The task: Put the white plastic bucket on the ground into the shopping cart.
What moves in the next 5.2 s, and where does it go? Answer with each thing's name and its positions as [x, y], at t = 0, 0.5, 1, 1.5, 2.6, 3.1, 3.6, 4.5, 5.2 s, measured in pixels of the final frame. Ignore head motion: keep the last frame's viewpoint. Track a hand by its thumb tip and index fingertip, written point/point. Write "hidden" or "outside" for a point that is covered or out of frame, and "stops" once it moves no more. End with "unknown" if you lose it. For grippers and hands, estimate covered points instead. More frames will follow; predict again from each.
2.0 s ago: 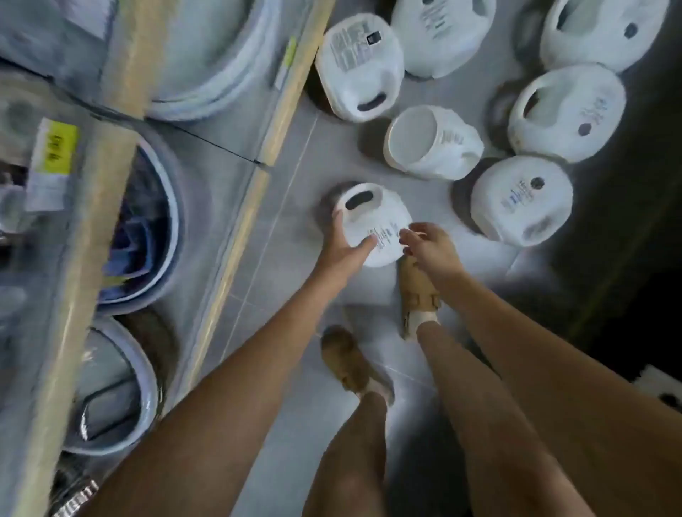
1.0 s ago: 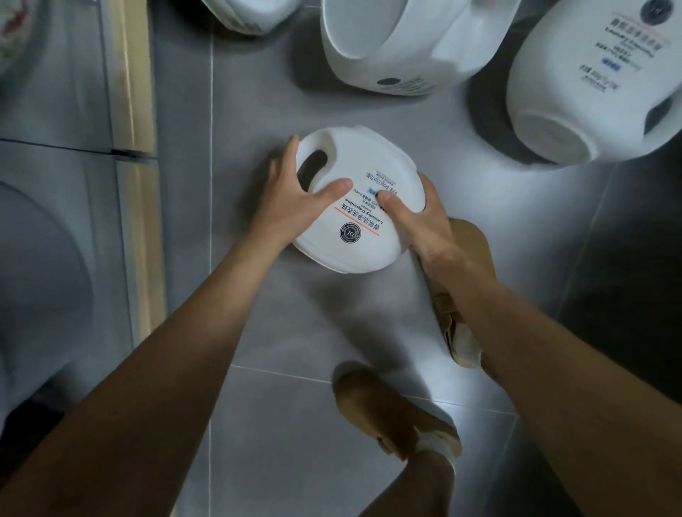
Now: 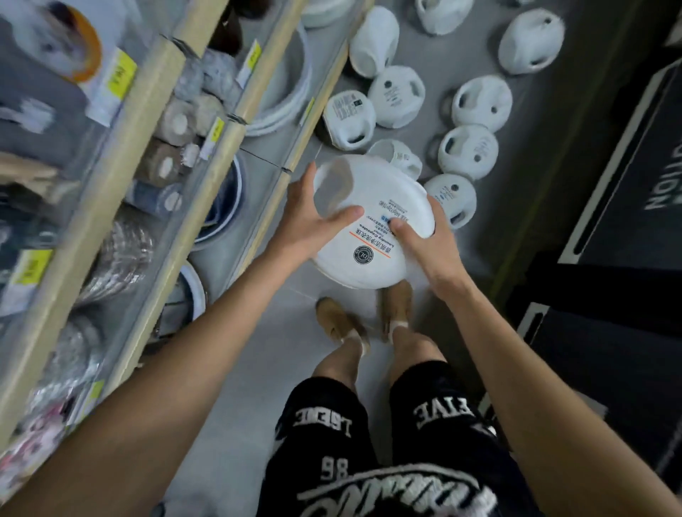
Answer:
white plastic detergent bucket: [370, 221] [269, 302] outside outside outside outside outside outside outside
left hand: [362, 210]/[314, 165] [218, 471]/[80, 380] unknown
right hand: [388, 223]/[404, 203] [289, 433]/[296, 349] outside outside outside outside outside outside outside

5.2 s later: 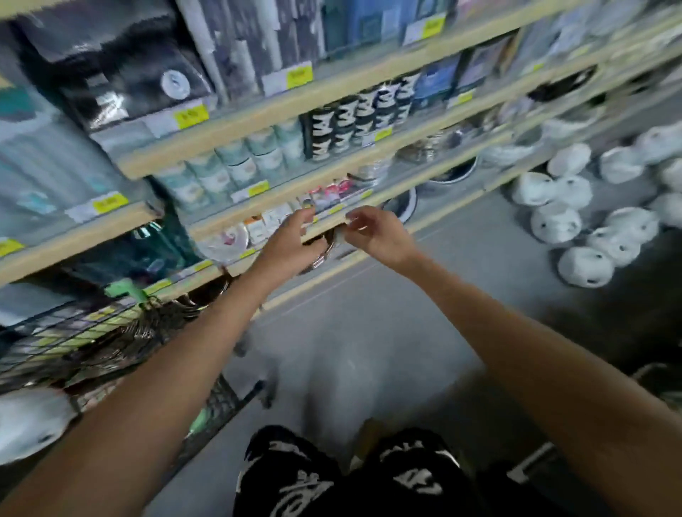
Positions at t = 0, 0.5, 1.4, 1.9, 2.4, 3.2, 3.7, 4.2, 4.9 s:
white plastic detergent bucket: [585, 267] [585, 267] [585, 267] [585, 267] [585, 267] [590, 266] [657, 227] outside [628, 138]
left hand: [324, 240]/[317, 211] [508, 187]/[505, 164] outside outside [647, 239]/[627, 235] [595, 257]/[586, 252] [649, 219]/[639, 207] outside [634, 134]/[567, 109]
right hand: [348, 238]/[345, 222] [535, 192]/[533, 185] outside outside [652, 245]/[655, 252] [601, 265]/[608, 273] [676, 220]/[681, 226] outside [680, 114]/[636, 90]

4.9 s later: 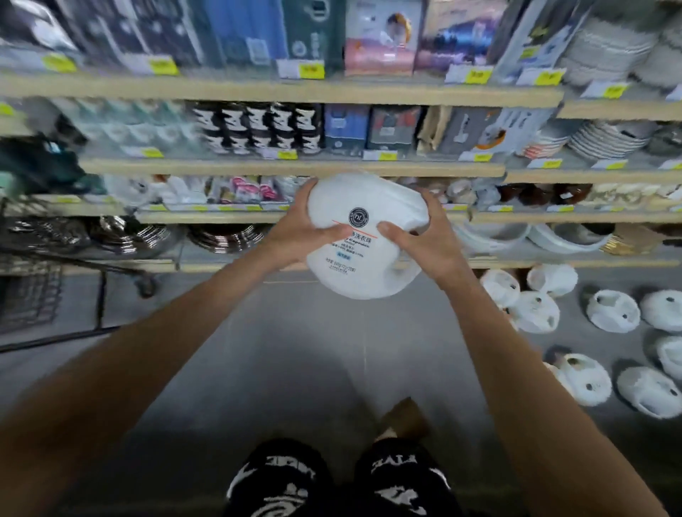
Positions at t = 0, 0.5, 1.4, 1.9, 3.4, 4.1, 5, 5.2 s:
white plastic detergent bucket: [364, 235] [25, 241] outside outside outside outside hidden hidden
left hand: [350, 230]/[320, 182] [13, 243]/outside outside outside outside outside [247, 234]/[268, 219] [324, 259]/[346, 242]
right hand: [374, 226]/[405, 194] [14, 223]/[61, 172] outside outside outside outside [284, 250]/[296, 244] [358, 280]/[371, 275]

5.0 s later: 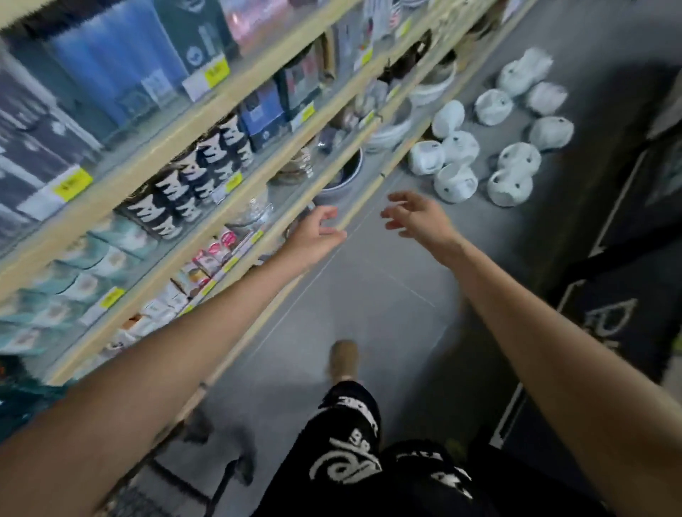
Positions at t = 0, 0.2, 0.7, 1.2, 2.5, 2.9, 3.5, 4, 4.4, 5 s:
white plastic detergent bucket: [455, 182] [455, 182] [455, 182] [455, 182] [458, 178] [470, 186] [468, 190] [471, 185] [482, 152] [495, 63]
left hand: [342, 233]/[336, 210] [409, 193]/[402, 172] [502, 99]/[490, 92] [521, 75]/[507, 72] [456, 175]/[444, 170] [470, 188]/[464, 173] [458, 192]/[461, 172] [462, 185]/[462, 171] [477, 150]/[467, 138] [503, 63]/[463, 50]
right hand: [390, 209]/[385, 201] [450, 180]/[447, 173] [519, 113]/[515, 111] [544, 88]/[538, 90] [457, 173]/[471, 171] [472, 187]/[486, 180] [466, 199]/[485, 183] [473, 185]/[486, 178] [489, 152]/[498, 135] [520, 67]/[508, 32]

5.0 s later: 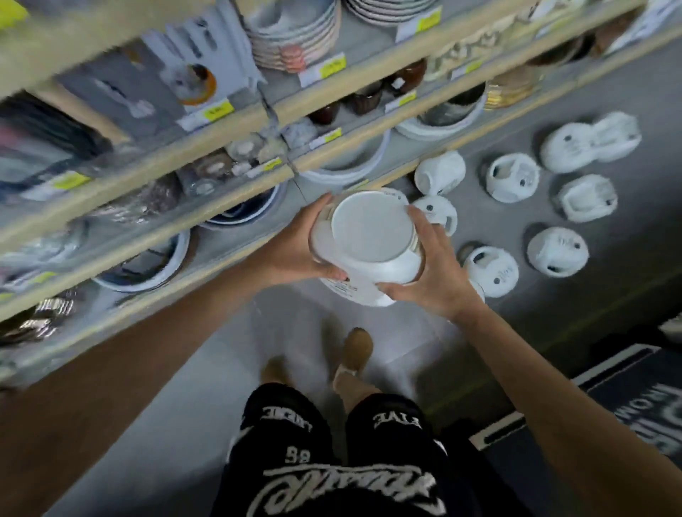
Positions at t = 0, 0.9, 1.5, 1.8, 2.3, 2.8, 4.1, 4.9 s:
white plastic detergent bucket: [367, 245] outside outside outside outside outside outside outside
left hand: [348, 276]/[331, 195] outside outside outside outside outside outside outside
right hand: [380, 288]/[407, 208] outside outside outside outside outside outside outside

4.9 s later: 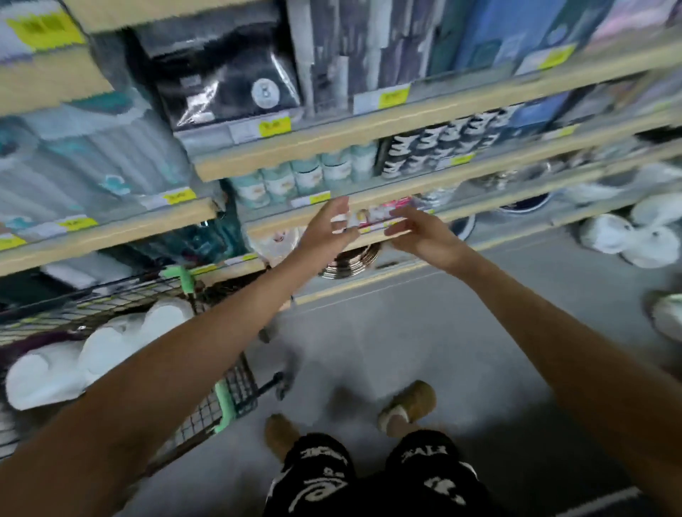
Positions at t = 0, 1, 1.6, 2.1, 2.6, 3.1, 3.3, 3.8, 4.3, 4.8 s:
left hand: [357, 231]/[349, 202] outside outside outside outside outside/[679, 293] outside/[680, 293] outside outside outside
right hand: [403, 238]/[393, 232] outside outside outside outside outside outside outside outside outside

